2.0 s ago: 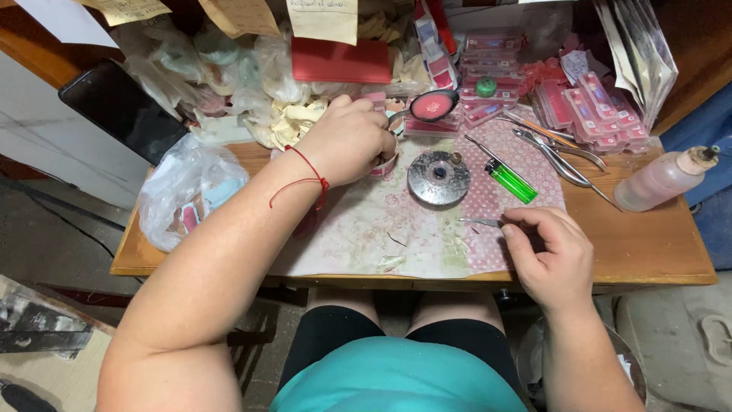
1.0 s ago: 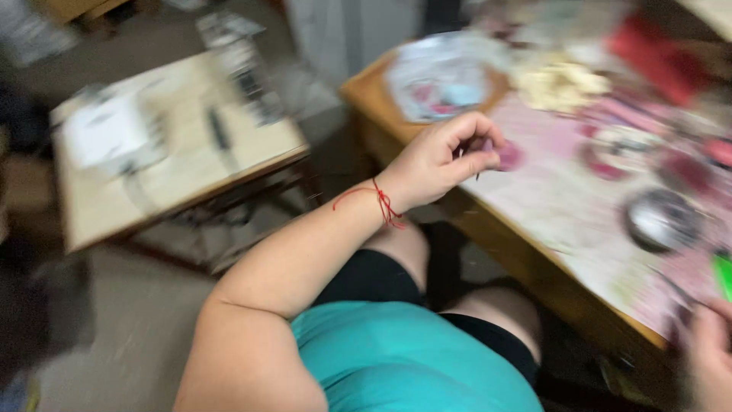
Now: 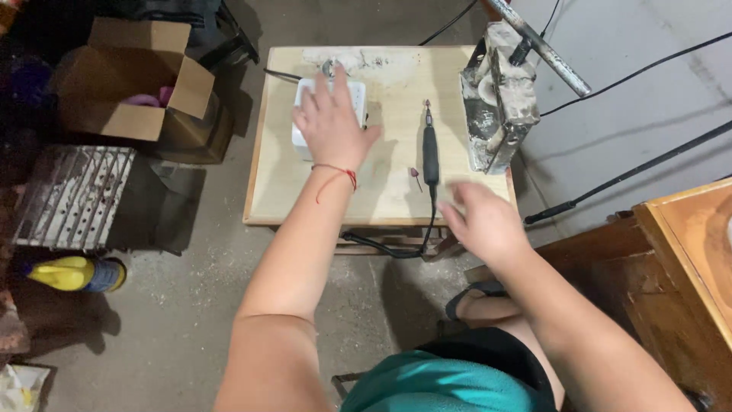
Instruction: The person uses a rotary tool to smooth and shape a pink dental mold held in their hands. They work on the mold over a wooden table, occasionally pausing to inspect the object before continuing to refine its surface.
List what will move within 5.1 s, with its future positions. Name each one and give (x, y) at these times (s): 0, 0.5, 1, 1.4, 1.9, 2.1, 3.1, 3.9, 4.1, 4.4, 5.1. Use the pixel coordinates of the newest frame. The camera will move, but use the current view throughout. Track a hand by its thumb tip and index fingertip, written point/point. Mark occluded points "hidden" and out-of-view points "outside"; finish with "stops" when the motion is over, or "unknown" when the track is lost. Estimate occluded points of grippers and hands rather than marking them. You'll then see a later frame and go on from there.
dark gray rotary tool handpiece: (430, 151) (448, 143) (444, 267) (505, 395) (593, 367) (556, 388) (589, 337) (541, 324) (545, 328) (546, 327) (558, 334)
pink grinding stone bit: (414, 173) (414, 173) (414, 173) (414, 173) (414, 173) (414, 173) hidden (552, 261) (561, 265) (565, 272) (569, 286)
small metal burr bit: (427, 104) (433, 102) (403, 221) (480, 375) hidden hidden hidden hidden hidden hidden hidden
left hand: (381, 132)/(343, 76) (356, 144)/(312, 74) (458, 278)/(445, 216) outside outside outside (429, 174)/(430, 159) (540, 266)/(530, 244) (549, 273)/(540, 253) (555, 279)/(544, 257) (570, 291)/(561, 270)
right hand: (443, 207)/(453, 187) (448, 156)/(452, 143) (437, 295)/(443, 274) outside/(491, 351) (562, 374)/(565, 378) (555, 356)/(551, 352) (552, 350)/(557, 317) (512, 331)/(519, 311) (515, 336)/(521, 312) (518, 336)/(525, 316) (570, 326)/(542, 341)

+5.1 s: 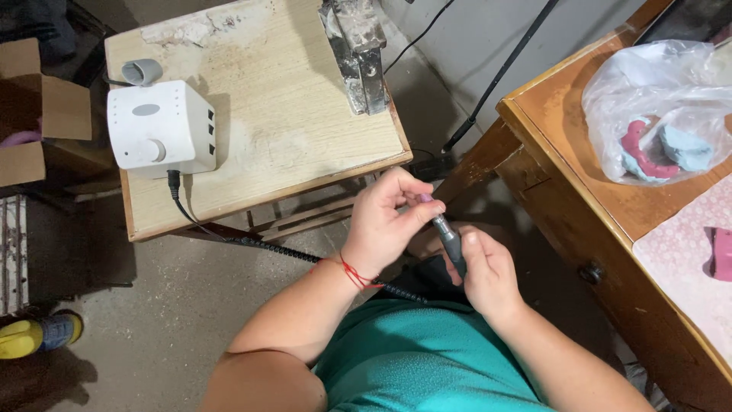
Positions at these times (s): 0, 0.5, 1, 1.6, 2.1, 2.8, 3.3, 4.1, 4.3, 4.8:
pink dental mold: (722, 253) (722, 253) (722, 253) (722, 253) (722, 253) (728, 224) (430, 189) (413, 183) stops
dark gray rotary tool handpiece: (453, 246) (464, 269) (467, 299) (498, 261) (579, 291) (613, 304) (465, 229) (440, 213) stops
pink grinding stone bit: (426, 199) (439, 216) (444, 270) (533, 218) (650, 276) (688, 301) (467, 226) (436, 209) stops
left hand: (441, 203)/(430, 186) (317, 178)/(318, 154) (189, 148)/(129, 111) (211, 121)/(169, 111) (561, 198)/(580, 174) (711, 239)/outside (436, 187)/(425, 161) (416, 179)/(410, 156) stops
right hand: (461, 235)/(443, 257) (454, 290)/(440, 269) (453, 323)/(449, 291) (464, 266)/(472, 272) (551, 274)/(547, 276) (616, 315)/(574, 282) (440, 229)/(450, 231) (408, 217)/(437, 218) (409, 215)/(439, 218) (411, 217)/(444, 218)

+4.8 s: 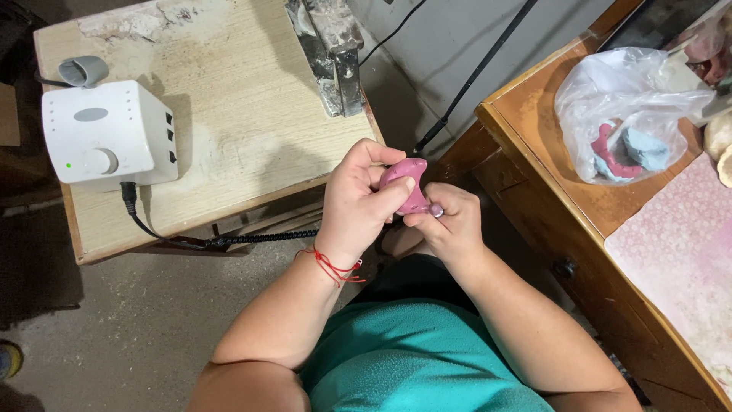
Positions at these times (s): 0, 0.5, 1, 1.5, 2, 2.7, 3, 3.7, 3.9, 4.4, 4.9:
pink dental mold: (406, 185) (409, 187) (412, 192) (419, 203) (424, 211) (423, 212) (422, 212) (421, 216) (415, 210) (424, 214) (409, 214)
dark gray rotary tool handpiece: (436, 212) (438, 213) (436, 215) (441, 211) (453, 213) (452, 212) (455, 216) (446, 212) (459, 198) (450, 229) (447, 221)
pink grinding stone bit: (436, 209) (438, 210) (434, 212) (441, 207) (452, 209) (450, 210) (450, 214) (442, 203) (458, 190) (444, 226) (438, 216)
left hand: (410, 182)/(403, 158) (412, 182)/(404, 159) (419, 189)/(414, 164) (427, 207)/(431, 181) (430, 218)/(439, 194) (429, 221)/(440, 199) (428, 221)/(439, 200) (428, 223)/(435, 204) (424, 212)/(418, 181) (428, 203)/(430, 182) (416, 205)/(420, 186)
right hand: (402, 218)/(433, 217) (405, 222)/(433, 218) (422, 236)/(434, 220) (412, 243)/(420, 212) (431, 222)/(441, 218) (429, 217)/(442, 221) (427, 222)/(444, 218) (428, 228)/(431, 231) (440, 203)/(434, 218) (419, 240)/(437, 229) (407, 236)/(440, 222)

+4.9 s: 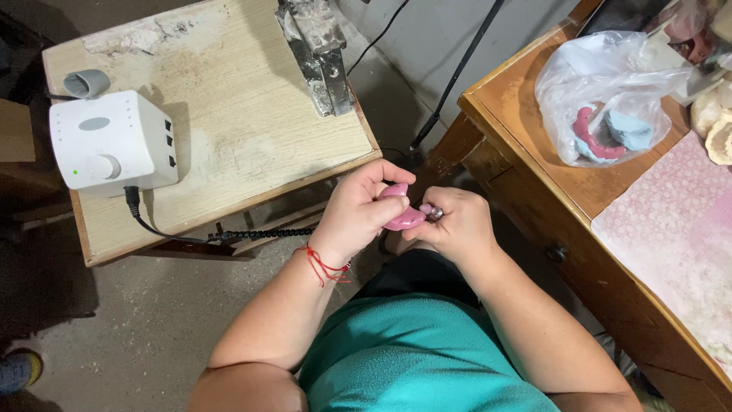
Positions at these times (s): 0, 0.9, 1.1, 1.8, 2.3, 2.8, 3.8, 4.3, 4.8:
pink dental mold: (400, 209) (407, 203) (410, 204) (419, 203) (417, 205) (417, 212) (387, 219) (399, 196) (411, 199)
dark gray rotary tool handpiece: (436, 214) (445, 205) (450, 208) (441, 216) (441, 217) (444, 214) (426, 215) (433, 219) (436, 218)
pink grinding stone bit: (427, 209) (438, 197) (445, 201) (434, 212) (432, 213) (437, 208) (412, 208) (426, 213) (426, 213)
left hand: (407, 200)/(410, 181) (410, 197)/(409, 179) (413, 198)/(412, 184) (418, 197)/(419, 187) (418, 198)/(418, 189) (419, 208)/(421, 197) (393, 216)/(396, 208) (397, 193)/(402, 184) (408, 192)/(411, 185)
right hand: (396, 230)/(431, 216) (410, 214)/(437, 211) (420, 216)/(437, 216) (413, 229)/(411, 212) (409, 227)/(416, 212) (408, 235)/(428, 218) (389, 233)/(432, 220) (403, 233)/(424, 223) (404, 227)/(425, 219)

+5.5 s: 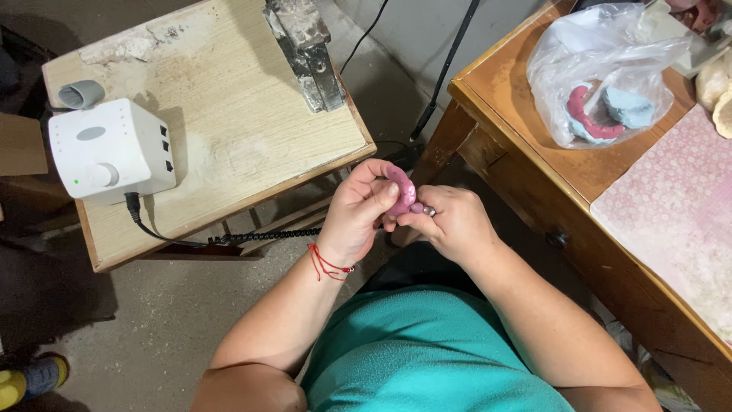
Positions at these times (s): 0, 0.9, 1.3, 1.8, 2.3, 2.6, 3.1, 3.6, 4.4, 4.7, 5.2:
pink dental mold: (401, 192) (407, 198) (407, 202) (408, 206) (398, 202) (402, 202) (403, 200) (403, 199) (407, 199) (408, 201) (409, 207)
pink grinding stone bit: (417, 207) (424, 211) (424, 208) (424, 204) (436, 195) (422, 213) (418, 212) (418, 211) (421, 212) (427, 210) (431, 204)
left hand: (399, 183)/(401, 175) (406, 191)/(409, 181) (407, 197)/(409, 186) (410, 204)/(412, 192) (404, 197)/(409, 173) (402, 192)/(407, 174) (400, 187)/(403, 172) (400, 187)/(402, 171) (403, 186)/(406, 171) (406, 189)/(410, 174) (409, 195)/(413, 180)
right hand: (395, 217)/(419, 212) (390, 228)/(413, 218) (384, 236)/(403, 221) (391, 240)/(412, 217) (403, 215)/(432, 211) (396, 232)/(424, 220) (396, 233)/(413, 217) (395, 228)/(410, 217) (399, 227)/(409, 214) (400, 231)/(409, 214) (393, 234)/(418, 213)

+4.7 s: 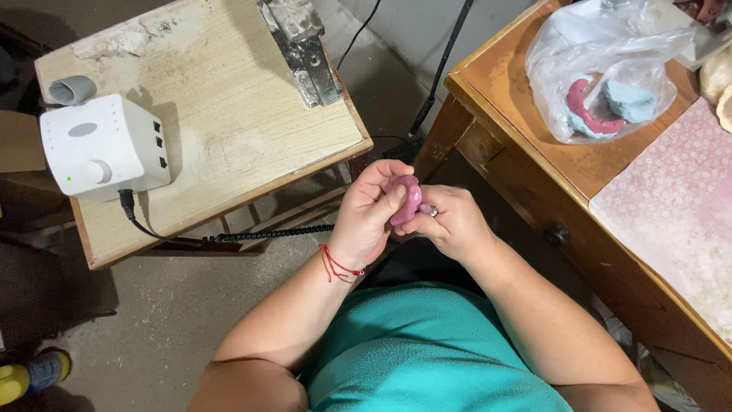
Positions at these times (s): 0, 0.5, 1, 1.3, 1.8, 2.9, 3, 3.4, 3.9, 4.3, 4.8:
pink dental mold: (405, 198) (406, 204) (399, 204) (399, 207) (389, 193) (417, 197) (417, 197) (418, 195) (408, 194) (405, 211) (406, 214)
pink grinding stone bit: (424, 207) (428, 202) (424, 196) (420, 193) (436, 196) (442, 212) (442, 211) (442, 208) (433, 209) (427, 207) (424, 202)
left hand: (403, 186)/(407, 170) (406, 192)/(411, 177) (405, 199)/(409, 181) (406, 203)/(409, 179) (391, 190)/(388, 168) (416, 201)/(403, 177) (417, 200)/(404, 176) (418, 197)/(404, 174) (408, 197)/(400, 172) (408, 212)/(408, 182) (409, 216)/(411, 187)
right hand: (396, 228)/(406, 212) (389, 232)/(415, 211) (391, 230)/(427, 210) (388, 236)/(422, 213) (400, 219)/(432, 210) (408, 224)/(423, 220) (407, 223)/(422, 222) (405, 222)/(418, 223) (401, 229)/(434, 216) stops

